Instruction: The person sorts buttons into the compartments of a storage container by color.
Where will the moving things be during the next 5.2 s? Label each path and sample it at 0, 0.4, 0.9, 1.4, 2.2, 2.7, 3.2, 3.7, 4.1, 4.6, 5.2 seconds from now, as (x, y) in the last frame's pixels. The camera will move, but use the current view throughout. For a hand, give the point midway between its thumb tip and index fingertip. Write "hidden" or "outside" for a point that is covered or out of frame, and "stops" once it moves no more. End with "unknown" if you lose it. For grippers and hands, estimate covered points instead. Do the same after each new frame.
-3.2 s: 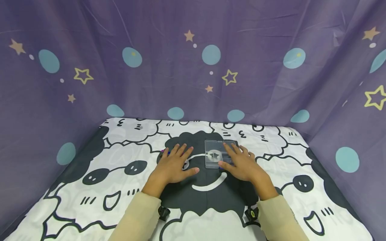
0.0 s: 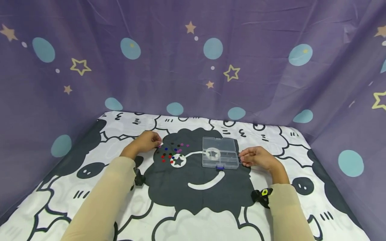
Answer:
purple button: (162, 146) (162, 146) (162, 146) (163, 145) (181, 144) (193, 147) (201, 153) (205, 157) (206, 162) stops
left hand: (156, 143) (154, 148) (155, 146) (158, 143) (177, 142) (190, 147) (196, 153) (200, 156) (194, 153) (181, 146) (173, 151)

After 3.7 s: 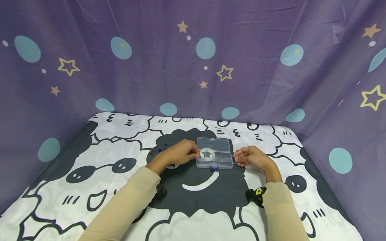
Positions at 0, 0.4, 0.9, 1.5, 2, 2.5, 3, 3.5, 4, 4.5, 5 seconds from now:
purple button: (172, 153) (172, 153) (172, 153) (172, 153) (172, 153) (172, 153) (172, 152) (176, 151) (184, 152) (192, 154) (199, 157)
left hand: (195, 157) (189, 154) (175, 147) (167, 153) (167, 153) (165, 153) (167, 151) (172, 151) (179, 153) (187, 155) (193, 157)

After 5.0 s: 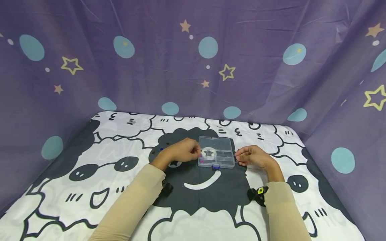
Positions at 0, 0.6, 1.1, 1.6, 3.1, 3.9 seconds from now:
purple button: (200, 156) (204, 163) stops
purple button: (176, 150) (176, 150) (176, 150) (176, 150) (176, 150) (186, 151)
left hand: (195, 156) (195, 156) (183, 148) (174, 149) (170, 150) (182, 151)

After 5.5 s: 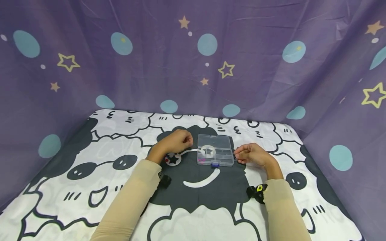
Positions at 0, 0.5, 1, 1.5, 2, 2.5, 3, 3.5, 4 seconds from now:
purple button: (177, 143) (177, 143) (177, 143) (177, 143) (177, 143) (181, 141) (191, 141) (198, 147) (203, 154)
left hand: (188, 145) (179, 139) (173, 140) (173, 142) (173, 143) (177, 140) (186, 141) (193, 146) (199, 155)

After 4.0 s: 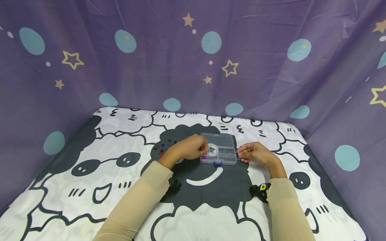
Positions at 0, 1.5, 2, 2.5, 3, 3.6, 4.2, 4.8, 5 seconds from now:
purple button: (206, 152) (204, 160) stops
purple button: (185, 142) (185, 142) (185, 142) (185, 143) (184, 142) (184, 141) (187, 140) (194, 142) (199, 144)
left hand: (202, 153) (183, 139) (183, 140) (181, 142) (181, 142) (181, 141) (183, 139) (191, 141) (194, 144)

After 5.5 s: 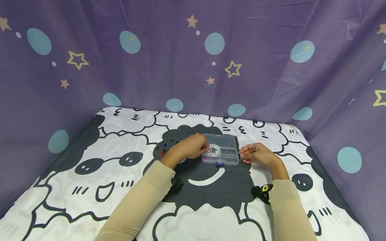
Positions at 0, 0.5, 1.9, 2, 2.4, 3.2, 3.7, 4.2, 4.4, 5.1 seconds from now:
dark brown button: (172, 141) (172, 141) (172, 141) (172, 141) (172, 141) (172, 140) (172, 141) (172, 141) (175, 141) (189, 139)
left hand: (203, 151) (202, 148) (168, 138) (168, 138) (168, 140) (167, 141) (167, 142) (168, 141) (170, 140) (185, 140)

